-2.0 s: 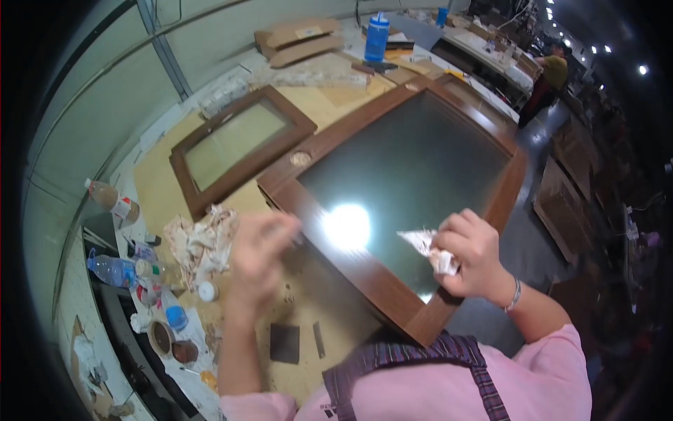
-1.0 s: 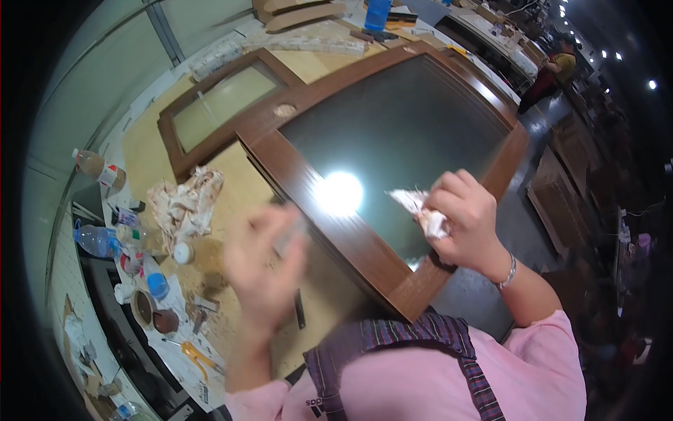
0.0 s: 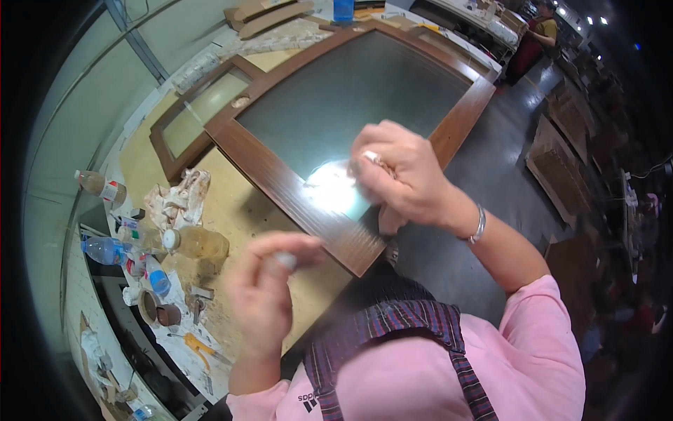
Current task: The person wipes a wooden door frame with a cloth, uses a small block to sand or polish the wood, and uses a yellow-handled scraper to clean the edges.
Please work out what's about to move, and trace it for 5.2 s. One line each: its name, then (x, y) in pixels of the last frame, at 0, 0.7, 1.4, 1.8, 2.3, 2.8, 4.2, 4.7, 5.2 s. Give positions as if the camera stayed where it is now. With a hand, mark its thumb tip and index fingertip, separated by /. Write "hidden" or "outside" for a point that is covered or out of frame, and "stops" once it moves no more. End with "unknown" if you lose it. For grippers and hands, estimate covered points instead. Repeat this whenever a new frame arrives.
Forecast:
crumpled white cloth: (376, 164) (324, 302) (283, 197) (298, 227) (209, 212) (298, 205) (179, 144) (178, 140) (183, 149)
small folded sandpaper piece: (286, 259) (277, 242) (373, 139) (373, 146) (347, 154) (329, 159) (384, 168) (369, 157) (355, 152)
left hand: (284, 260)/(298, 243) (239, 244)/(273, 203) (284, 197)/(289, 182) (294, 226)/(292, 205) (176, 206)/(184, 187) (283, 231)/(273, 203) (178, 158)/(171, 151) (178, 137)/(176, 145) (194, 148)/(179, 142)
right hand: (361, 178)/(357, 168) (298, 253)/(259, 212) (378, 153)/(372, 143) (377, 164)/(370, 149) (351, 174)/(353, 155) (341, 177)/(346, 161) (396, 181)/(391, 162) (382, 174)/(371, 157) (367, 167)/(375, 154)

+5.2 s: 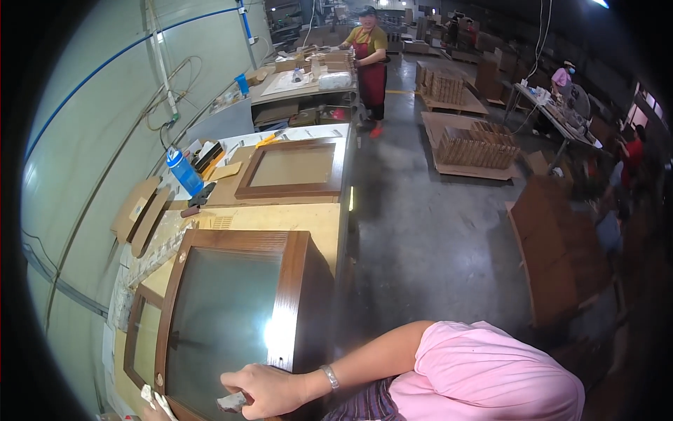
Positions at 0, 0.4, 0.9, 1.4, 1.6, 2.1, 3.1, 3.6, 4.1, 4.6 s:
crumpled white cloth: (157, 400) outside outside (178, 407) outside (212, 400) outside (231, 333) (254, 324) (248, 327)
small folded sandpaper piece: (232, 401) (241, 396) (251, 389) (247, 391) (248, 389) (234, 379) outside outside outside (166, 398)
left hand: (162, 398)/(151, 394) (194, 420)/outside outside (180, 413)/(171, 410) outside (214, 408)/(197, 398) outside outside outside (168, 406)/(165, 394)
right hand: (247, 404)/(246, 391) (242, 401)/(242, 389) (264, 393)/(253, 383) (255, 397)/(248, 387) (258, 395)/(250, 382) (247, 391)/(230, 378) outside (249, 336)/(232, 339) (265, 344)/(248, 348) (264, 344)/(247, 346)

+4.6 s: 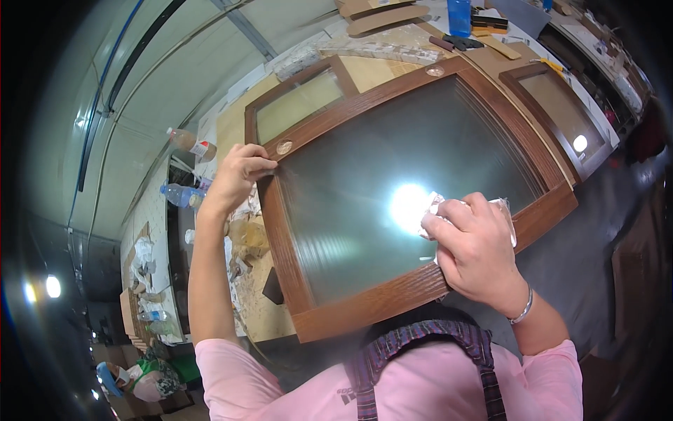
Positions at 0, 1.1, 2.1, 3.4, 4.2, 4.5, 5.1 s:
crumpled white cloth: (454, 213) (333, 324) (274, 180) (344, 272) (359, 187) (363, 189) (367, 184)
small folded sandpaper piece: (269, 168) (310, 280) (398, 245) (336, 285) (422, 312) (338, 329) (361, 322)
left hand: (262, 175)/(273, 164) (289, 277)/(310, 267) (279, 197)/(277, 188) (327, 303)/(321, 232) (347, 197)/(352, 175) (350, 198)/(355, 174) (357, 194)/(360, 168)
right hand: (447, 241)/(432, 226) (319, 305)/(304, 269) (391, 258)/(391, 247) (345, 310)/(334, 285) (437, 322)/(430, 293) (362, 333)/(335, 322) (347, 337)/(328, 328)

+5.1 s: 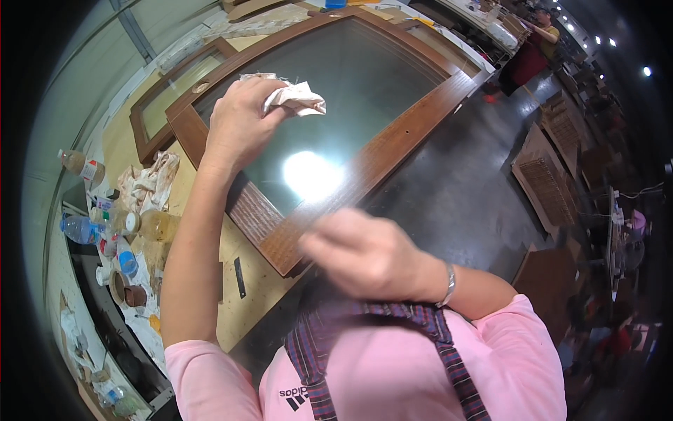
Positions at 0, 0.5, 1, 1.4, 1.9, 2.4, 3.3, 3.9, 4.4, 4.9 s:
crumpled white cloth: (290, 98) (286, 99) (271, 105) (257, 118) (257, 118) (395, 80) (454, 95) (449, 87) stops
small folded sandpaper piece: (341, 214) (354, 204) (467, 101) (461, 101) (480, 87) (463, 68) (374, 27) (378, 20) stops
left hand: (282, 109)/(280, 86) (273, 111)/(277, 87) (256, 124)/(265, 98) (247, 137)/(254, 108) (248, 138)/(253, 110) (372, 82)/(401, 67) (458, 100)/(456, 90) (451, 92)/(449, 85) stops
right hand: (330, 251)/(309, 239) (369, 212)/(355, 192) (467, 107)/(464, 89) (463, 109)/(459, 94) (480, 93)/(475, 80) (458, 67)/(456, 60) (377, 29)/(373, 33) (382, 23)/(377, 28) stops

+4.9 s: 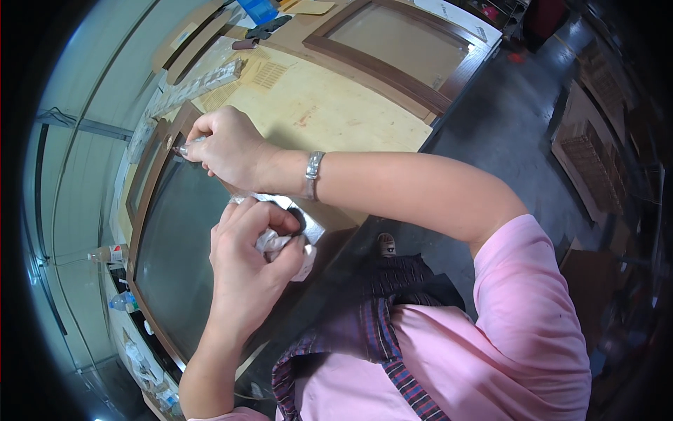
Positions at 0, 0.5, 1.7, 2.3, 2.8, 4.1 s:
crumpled white cloth: (279, 240) (282, 241) (263, 263) (244, 280) (242, 278) (165, 282)
small folded sandpaper piece: (187, 148) (191, 147) (209, 130) (209, 100) (213, 107) (183, 253)
left hand: (296, 244)/(284, 234) (302, 246)/(288, 233) (293, 288)/(279, 273) (290, 282)/(269, 283) (275, 270)/(256, 273) (213, 274)/(162, 272)
right hand: (189, 151)/(193, 155) (188, 150)/(194, 156) (204, 130)/(207, 135) (206, 110)/(207, 104) (211, 124)/(213, 116) (191, 259)/(165, 233)

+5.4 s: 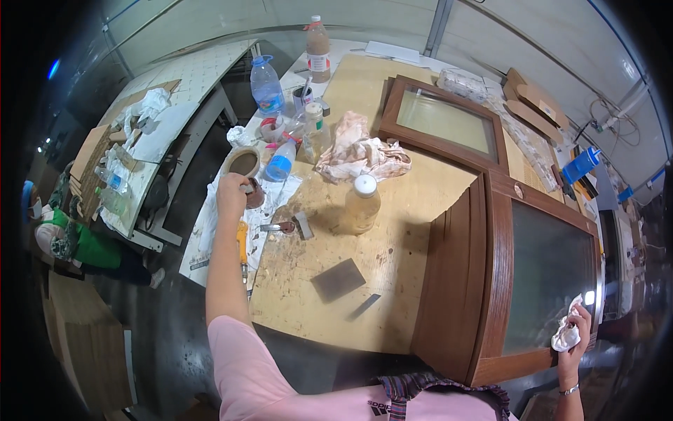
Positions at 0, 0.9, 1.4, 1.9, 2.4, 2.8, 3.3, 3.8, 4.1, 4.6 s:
crumpled white cloth: (568, 330) (568, 332) (569, 331) (563, 336) (581, 321) (566, 344) (565, 342) (568, 337) (567, 338) (590, 217)
small folded sandpaper piece: (247, 188) (240, 185) (236, 196) (280, 190) (599, 265) (601, 310) (600, 309) (599, 281) (583, 209) (560, 179)
left hand: (242, 189)/(246, 183) (234, 187)/(238, 186) (234, 199)/(236, 194) (263, 187)/(279, 172) (599, 268)/(603, 256) (597, 305)/(602, 315) (594, 305)/(599, 318) (594, 274)/(599, 286) (580, 202)/(585, 208) (561, 179)/(563, 173)
right hand: (562, 335)/(569, 322) (562, 335)/(571, 323) (562, 335)/(570, 321) (554, 347)/(566, 325) (571, 334)/(579, 325) (562, 354)/(567, 345) (563, 350)/(564, 344) (564, 353)/(567, 346) (564, 352)/(565, 347) (592, 219)/(595, 213)

